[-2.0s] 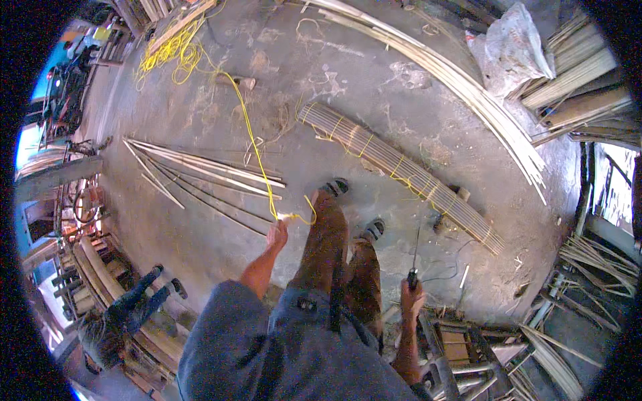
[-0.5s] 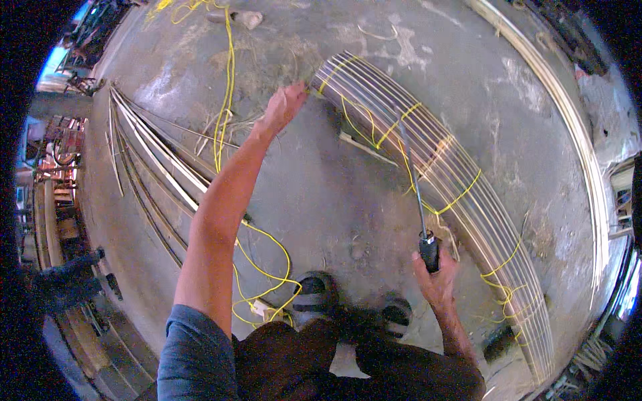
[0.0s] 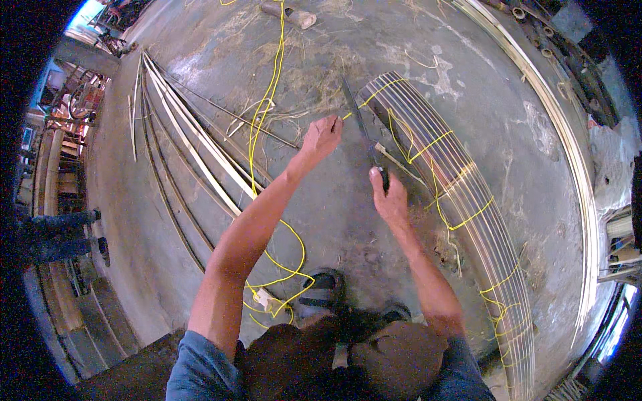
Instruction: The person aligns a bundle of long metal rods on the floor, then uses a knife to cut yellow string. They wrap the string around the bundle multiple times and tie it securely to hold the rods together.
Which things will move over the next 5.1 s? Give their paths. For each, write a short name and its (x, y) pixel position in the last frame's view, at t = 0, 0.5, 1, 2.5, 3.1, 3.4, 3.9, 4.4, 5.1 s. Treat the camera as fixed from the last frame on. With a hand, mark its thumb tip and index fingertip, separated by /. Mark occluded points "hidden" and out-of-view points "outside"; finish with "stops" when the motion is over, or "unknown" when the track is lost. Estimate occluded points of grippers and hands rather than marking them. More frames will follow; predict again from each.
long knife with black handle: (365, 135) (351, 141) (441, 186) (377, 158) (462, 269) (454, 284) (433, 254) (481, 344) (466, 327)
left hand: (340, 120)/(334, 124) (319, 138)/(315, 119) (398, 152)/(409, 145) (402, 198)/(400, 194) (448, 224)/(447, 207) (435, 226)/(430, 218) (413, 235)/(406, 244) (470, 295)/(467, 287) (456, 287)/(451, 292)
right hand: (373, 172)/(378, 182) (360, 176)/(361, 187) (430, 236)/(425, 245) (393, 191)/(390, 197) (450, 313)/(447, 314) (450, 304)/(452, 304) (437, 294)/(446, 292) (461, 374)/(459, 375) (455, 363)/(461, 362)

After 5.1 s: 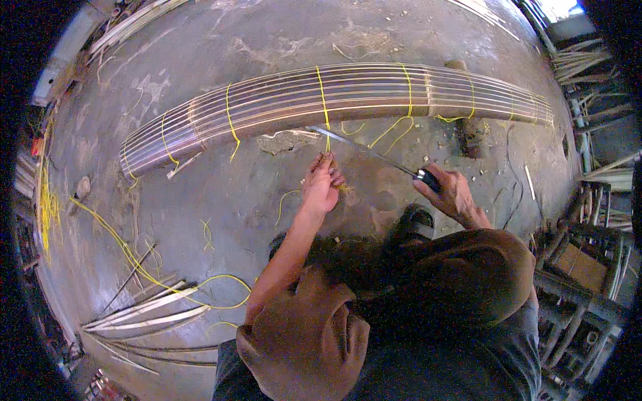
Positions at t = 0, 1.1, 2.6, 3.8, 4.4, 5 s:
long knife with black handle: (376, 155) (447, 191) (478, 196) (507, 210) (507, 162) (528, 214)
left hand: (325, 150)/(330, 156) (393, 137)/(384, 136) (455, 136)/(448, 121) (497, 136)/(501, 117) (478, 138)/(469, 138) (494, 165)/(488, 165)
right hand: (417, 184)/(424, 174) (463, 219)/(463, 219) (484, 229)/(483, 235) (500, 242)/(495, 247) (517, 191)/(522, 196) (534, 232)/(535, 237)

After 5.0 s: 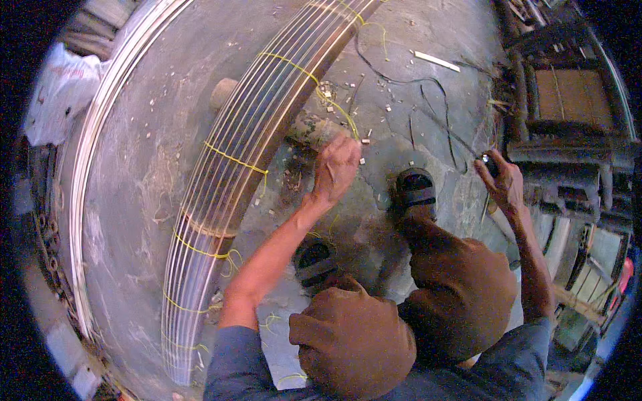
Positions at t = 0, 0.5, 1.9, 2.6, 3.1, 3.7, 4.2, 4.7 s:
long knife with black handle: (456, 138) (370, 119) (439, 118) (437, 126) (436, 127) (412, 71) (445, 83) (448, 114)
left hand: (356, 148)/(349, 155) (358, 161)/(359, 156) (348, 34)/(333, 40) (347, 25)/(340, 33) (343, 32)/(346, 36) (357, 61)/(360, 65) (368, 64)/(363, 66) (358, 3)/(371, 1)
right hand: (479, 159)/(486, 157) (422, 125)/(427, 112) (461, 144)/(462, 154) (457, 152)/(459, 164) (456, 153)/(456, 164) (447, 88)/(449, 80) (463, 95)/(468, 98) (464, 139)/(464, 152)

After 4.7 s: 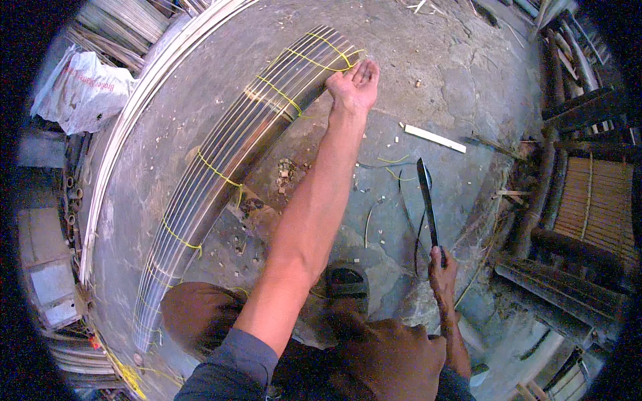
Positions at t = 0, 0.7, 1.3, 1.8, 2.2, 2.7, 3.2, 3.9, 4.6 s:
long knife with black handle: (429, 211) (420, 225) (421, 230) (417, 228) (421, 227) (408, 134) (416, 118) (427, 175) hidden
long yellow cord with wooden toggles: (160, 379) (160, 379) (160, 379) (160, 379) (160, 379) (160, 379) (160, 379) (218, 389) (245, 391)
left hand: (336, 66)/(359, 61) (318, 68)/(355, 53) (345, 59)/(350, 51) (355, 80)/(360, 79) (353, 67)/(361, 63) (349, 104)/(355, 106) (355, 105)/(358, 112) (268, 180)/(271, 161) (270, 391)/(261, 398)
right hand: (436, 247)/(434, 259) (427, 258)/(424, 270) (425, 265)/(421, 274) (421, 261)/(417, 270) (424, 259)/(421, 268) (441, 169)/(453, 163) (450, 143)/(464, 139) (398, 188)/(403, 181) (280, 255)/(287, 251)

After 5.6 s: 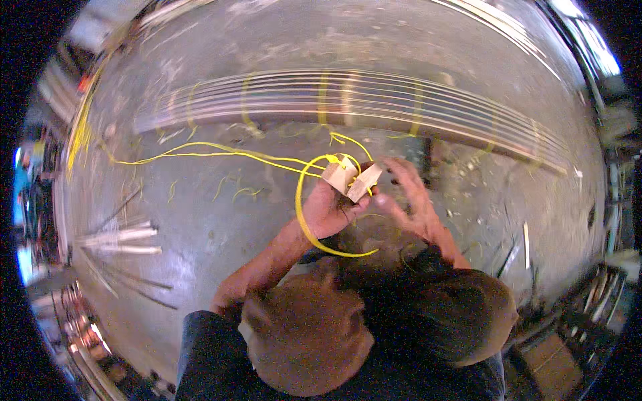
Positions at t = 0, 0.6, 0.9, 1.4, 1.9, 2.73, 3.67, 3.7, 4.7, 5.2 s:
long yellow cord with wooden toggles: (306, 168) (396, 198) (400, 195) (434, 197) (414, 181) (404, 180) (400, 173) (399, 174) (386, 191) (397, 187)
left hand: (340, 159)/(368, 163) (405, 202)/(407, 227) (420, 206)/(420, 220) (425, 202)/(428, 204) (410, 183)/(417, 191) (393, 186)/(397, 185) (382, 180)/(383, 177) (377, 174)/(379, 173) (373, 190)/(383, 191) (387, 187)/(399, 191)
right hand: (382, 196)/(388, 162) (453, 218)/(449, 207) (461, 234)/(455, 231) (449, 215)/(448, 200) (442, 204)/(438, 195) (451, 177)/(452, 178) (420, 181)/(420, 182) (418, 175)/(417, 179) (435, 181)/(431, 187) (445, 184)/(456, 165)

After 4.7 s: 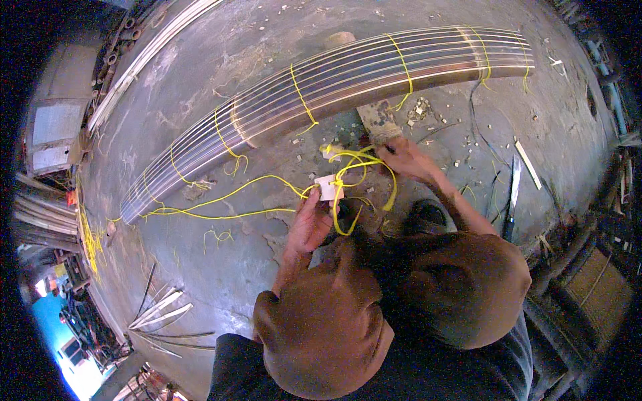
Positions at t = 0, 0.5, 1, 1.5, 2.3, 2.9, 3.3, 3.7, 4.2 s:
tied bundle of long slats: (311, 90) (311, 90) (311, 90) (311, 90) (311, 90) (311, 90) (311, 90) (378, 78) (367, 81)
long yellow cord with wooden toggles: (323, 185) (325, 179) (323, 180) (387, 174) (417, 116) (446, 127) (458, 110) (446, 105) (468, 100)
left hand: (313, 189)/(327, 183) (324, 180)/(340, 177) (329, 181)/(342, 181) (354, 218)/(359, 222) (404, 107)/(404, 83) (437, 45)/(430, 47) (453, 115)/(454, 105) (505, 55)/(515, 35) (449, 48)/(439, 24)
right hand: (376, 147)/(380, 152) (368, 154)/(371, 127) (349, 178)/(338, 158) (432, 174)/(427, 154) (490, 108)/(479, 113) (529, 49)/(521, 50) (489, 24)/(481, 28) (478, 46)/(472, 46) (470, 123)/(471, 119)

